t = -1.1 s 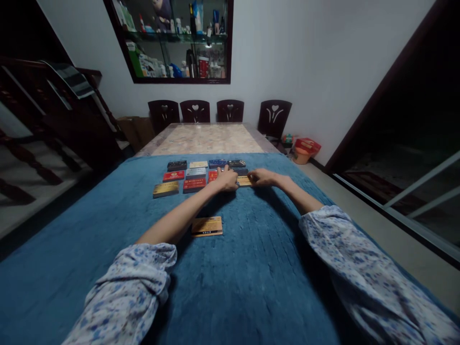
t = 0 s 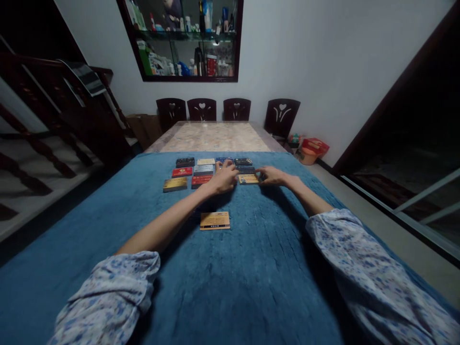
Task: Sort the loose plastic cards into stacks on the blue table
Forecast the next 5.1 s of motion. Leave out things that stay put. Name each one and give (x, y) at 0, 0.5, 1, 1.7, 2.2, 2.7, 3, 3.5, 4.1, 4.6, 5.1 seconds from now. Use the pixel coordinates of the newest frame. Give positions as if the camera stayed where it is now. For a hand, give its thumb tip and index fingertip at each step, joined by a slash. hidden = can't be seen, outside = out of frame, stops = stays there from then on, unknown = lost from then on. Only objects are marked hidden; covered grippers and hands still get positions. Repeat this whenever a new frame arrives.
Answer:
orange card with black stripe: (215, 220) (215, 220) (215, 220) (202, 217) (207, 211) hidden hidden hidden hidden hidden hidden
dark blue card: hidden (210, 209) (209, 206) (193, 213) (193, 213) (191, 214) (191, 214) (189, 207) (187, 203) stops
left hand: (234, 181)/(238, 178) (216, 194)/(223, 193) (200, 212)/(208, 208) (188, 221)/(195, 210) (181, 222)/(189, 213) (182, 223)/(188, 218) (182, 221)/(187, 219) (176, 210)/(183, 208) (175, 205)/(180, 205) (174, 204)/(178, 202) (178, 208)/(180, 207)
right hand: (260, 183)/(254, 175) (253, 179)/(247, 181) (224, 197)/(216, 199) (203, 220)/(194, 205) (208, 212)/(198, 207) (201, 221)/(194, 210) (198, 217)/(195, 211) (198, 205)/(196, 208) (194, 202)/(193, 203) (196, 202)/(196, 204) (195, 206)/(193, 208)

